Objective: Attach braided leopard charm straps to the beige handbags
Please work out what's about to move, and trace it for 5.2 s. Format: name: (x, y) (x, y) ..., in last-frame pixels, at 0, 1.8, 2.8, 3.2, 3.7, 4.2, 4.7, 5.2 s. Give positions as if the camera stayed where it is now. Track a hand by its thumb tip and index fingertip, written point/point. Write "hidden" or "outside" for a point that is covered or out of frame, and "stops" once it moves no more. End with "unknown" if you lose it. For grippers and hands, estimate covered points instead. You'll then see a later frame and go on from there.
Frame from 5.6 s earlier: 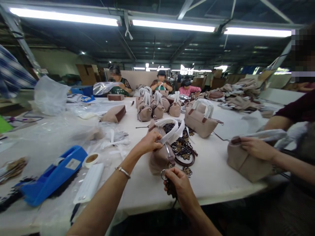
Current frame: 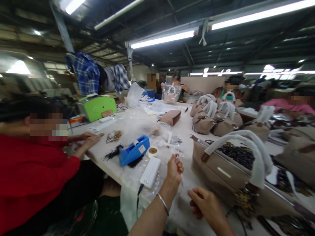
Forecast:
braided leopard charm strap: (245, 202) (245, 202) (236, 196) (235, 202) (242, 205) stops
left hand: (174, 150)/(175, 156) outside (239, 185)/(241, 183) (232, 185)/(234, 184) (237, 193)/(237, 190) (240, 191)/(238, 189) (244, 191)/(240, 189) (249, 192)/(242, 191)

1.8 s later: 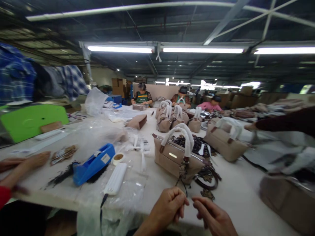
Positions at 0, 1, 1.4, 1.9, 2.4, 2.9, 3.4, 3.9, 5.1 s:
left hand: (187, 194)/(189, 205) (183, 163)/(183, 162) (179, 165)/(180, 164) (181, 169)/(182, 167) (182, 167)/(182, 166) (184, 166)/(183, 166) (186, 165)/(184, 167) (186, 167)/(184, 167) (184, 166)/(185, 166)

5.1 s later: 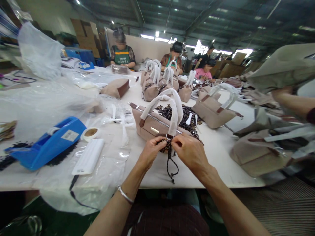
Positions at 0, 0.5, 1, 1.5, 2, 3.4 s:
left hand: (169, 141)/(170, 140) (170, 141)/(170, 140) (170, 142)/(171, 141) (167, 136)/(168, 139) (166, 139)/(168, 140) (164, 136)/(162, 137)
right hand: (175, 141)/(174, 145) (174, 142)/(173, 144) (175, 143)/(173, 142) (173, 140)/(171, 139) (171, 141)/(171, 139) (172, 139)/(167, 138)

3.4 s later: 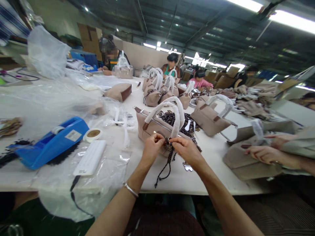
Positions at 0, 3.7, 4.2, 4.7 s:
braided leopard charm strap: (168, 153) hidden hidden (176, 164)
left hand: (166, 139)/(165, 140) (184, 150)/(187, 146) (189, 149)/(189, 146) (187, 144)/(184, 144)

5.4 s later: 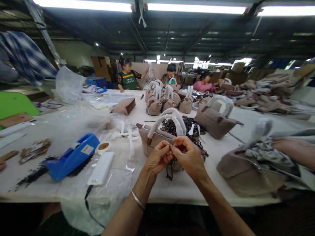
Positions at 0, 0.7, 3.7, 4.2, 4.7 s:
beige handbag with wrapped handles: (216, 122) (216, 122) (211, 117) (196, 121) (172, 126)
left hand: (170, 146)/(168, 146) (169, 144)/(167, 147) (151, 144)/(151, 145) (150, 144)/(152, 145) (161, 152)/(158, 144)
right hand: (173, 146)/(173, 142) (172, 147)/(172, 143) (219, 106)/(224, 105) unknown

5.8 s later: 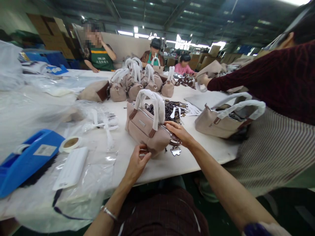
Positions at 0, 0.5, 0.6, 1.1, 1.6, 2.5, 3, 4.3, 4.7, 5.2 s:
beige handbag with wrapped handles: (147, 131) (146, 132) (146, 132) (146, 132) (146, 132) (146, 132) (146, 132) (146, 132) (146, 132) (146, 124)
braided leopard charm strap: hidden hidden hidden (178, 125) (178, 144) (151, 182) (154, 185) (162, 175) (163, 168) (162, 145)
left hand: (150, 152)/(147, 148) (141, 152)/(139, 151) (140, 153)/(138, 152) (140, 155)/(139, 154) (165, 154)/(164, 141) (155, 163)/(158, 164) (158, 168)/(160, 170) (161, 160)/(158, 165) (160, 154)/(159, 159) (156, 130)/(157, 126)
right hand: (166, 124)/(162, 123) (174, 132)/(171, 130) (174, 136)/(171, 132) (178, 121)/(177, 120) (191, 117)/(191, 114) (164, 173)/(161, 150) (164, 178)/(161, 150) (167, 160)/(163, 164) (166, 154)/(162, 155) (164, 129)/(163, 135)

